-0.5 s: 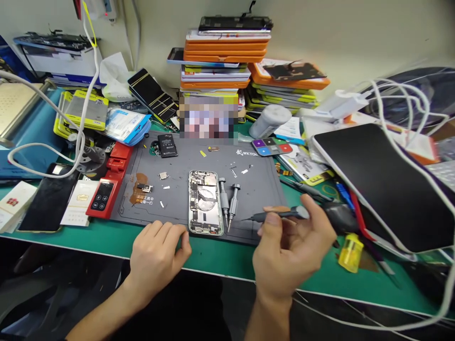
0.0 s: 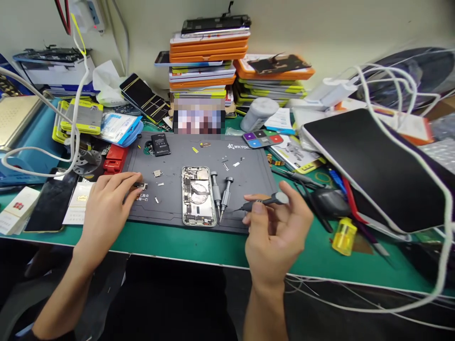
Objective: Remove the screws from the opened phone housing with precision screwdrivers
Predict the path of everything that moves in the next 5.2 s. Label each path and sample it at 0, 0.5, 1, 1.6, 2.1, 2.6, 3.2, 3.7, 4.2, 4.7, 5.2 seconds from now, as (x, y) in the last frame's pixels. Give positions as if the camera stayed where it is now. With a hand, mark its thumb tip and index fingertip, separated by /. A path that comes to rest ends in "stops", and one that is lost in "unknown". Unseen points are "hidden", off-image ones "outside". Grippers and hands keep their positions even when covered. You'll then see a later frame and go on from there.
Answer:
small black phone speaker module: (140, 186) (140, 184) (173, 210) (170, 210) (170, 210) (169, 209) (205, 217) (205, 218) (206, 219) (206, 217) hidden
left hand: (140, 190)/(140, 176) (145, 188)/(142, 185) (171, 207)/(174, 207) (170, 199)/(175, 194) (160, 197)/(171, 191) (168, 208)/(169, 195) (206, 219)/(206, 211) (202, 222)/(210, 210) (195, 228)/(209, 220) (191, 232)/(207, 220) (198, 225)/(209, 220)

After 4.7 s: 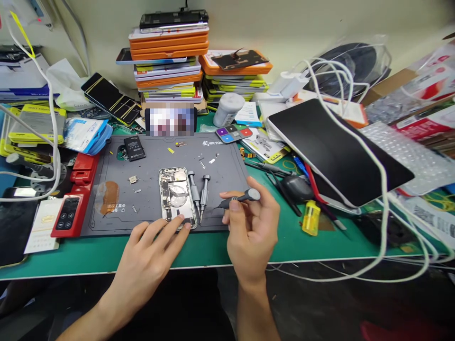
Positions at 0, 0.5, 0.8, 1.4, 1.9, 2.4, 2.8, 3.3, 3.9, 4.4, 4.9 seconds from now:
grey precision screwdriver: (236, 200) (236, 201) (235, 200) (236, 205) (164, 204) (216, 209) (213, 221) stops
left hand: (171, 242)/(187, 226) (176, 235)/(189, 226) (178, 236)/(189, 226) (181, 241)/(188, 227) (177, 241)/(182, 237) (181, 239)/(186, 226) stops
right hand: (231, 204)/(246, 180) (231, 204)/(246, 180) (229, 205)/(244, 180) (231, 208)/(258, 183) (170, 206)/(162, 187) (222, 205)/(230, 186) (213, 216)/(224, 193) stops

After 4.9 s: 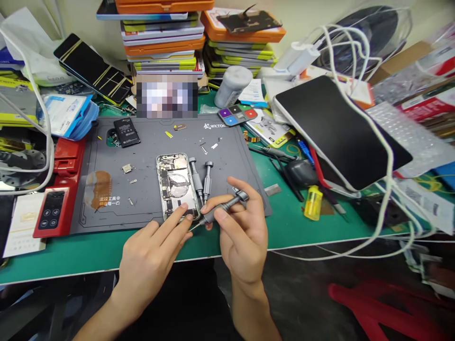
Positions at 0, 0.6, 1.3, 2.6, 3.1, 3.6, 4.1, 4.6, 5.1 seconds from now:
grey precision screwdriver: (218, 209) (263, 211) (216, 197) (210, 206) (214, 201) (158, 200) (191, 196) (208, 207) (208, 206)
left hand: (183, 231)/(189, 217) (183, 230)/(189, 215) (183, 231)/(189, 217) (183, 231)/(188, 217) (186, 237)/(187, 220) (177, 238)/(176, 242) (180, 235)/(184, 223) (186, 236)/(188, 222) (184, 234)/(188, 221)
right hand: (219, 207)/(229, 181) (242, 211)/(317, 195) (203, 203)/(231, 186) (216, 206)/(228, 197) (203, 208)/(241, 185) (162, 206)/(156, 184) (191, 203)/(211, 171) (216, 200)/(222, 174) (214, 202)/(221, 176)

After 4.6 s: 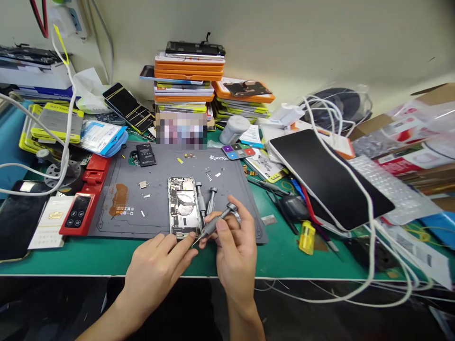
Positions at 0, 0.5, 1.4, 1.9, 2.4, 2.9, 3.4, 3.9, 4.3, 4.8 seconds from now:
grey precision screwdriver: (213, 224) (213, 224) (214, 224) (214, 225) (215, 224) (214, 224) (214, 224) (215, 224) (215, 224) (229, 223)
right hand: (221, 219)/(227, 198) (219, 220)/(226, 199) (220, 221)/(227, 200) (220, 221)/(227, 200) (223, 220)/(228, 199) (223, 221)/(228, 199) (222, 220)/(228, 199) (224, 221)/(231, 198) (223, 222)/(230, 199) (235, 224)/(255, 200)

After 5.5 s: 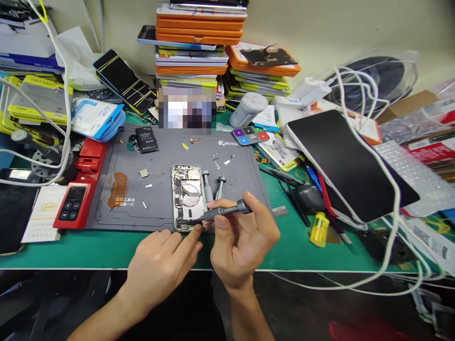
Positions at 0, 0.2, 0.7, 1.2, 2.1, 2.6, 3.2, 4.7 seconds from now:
grey precision screwdriver: (220, 211) (222, 212) (221, 212) (225, 211) (210, 213) (203, 218) (210, 217) (211, 221)
left hand: (196, 243)/(200, 226) (196, 243)/(201, 226) (195, 243)/(200, 227) (194, 242)/(199, 226) (196, 245)/(197, 233) (193, 242)/(194, 241) (193, 244)/(197, 230) (195, 255)/(192, 236)
right hand: (214, 218)/(247, 195) (216, 218)/(247, 195) (216, 219)/(248, 196) (217, 218)/(251, 194) (202, 221)/(226, 203) (201, 224)/(217, 208) (207, 219)/(214, 210) (200, 222)/(224, 206)

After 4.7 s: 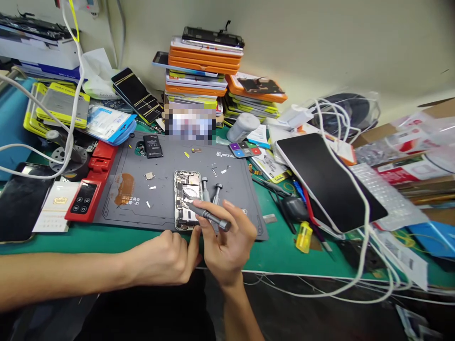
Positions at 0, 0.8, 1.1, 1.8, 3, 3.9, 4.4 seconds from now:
grey precision screwdriver: (211, 218) (235, 212) (216, 216) (220, 214) (217, 217) (217, 216) (264, 224)
left hand: (193, 254)/(192, 236) (193, 239)/(198, 225) (195, 239)/(200, 228) (192, 238)/(200, 229) (192, 240)/(200, 229) stops
right hand: (201, 220)/(223, 203) (238, 214)/(258, 192) (222, 214)/(229, 194) (224, 211)/(233, 193) (222, 213)/(230, 194) (224, 213)/(231, 193) (247, 231)/(294, 217)

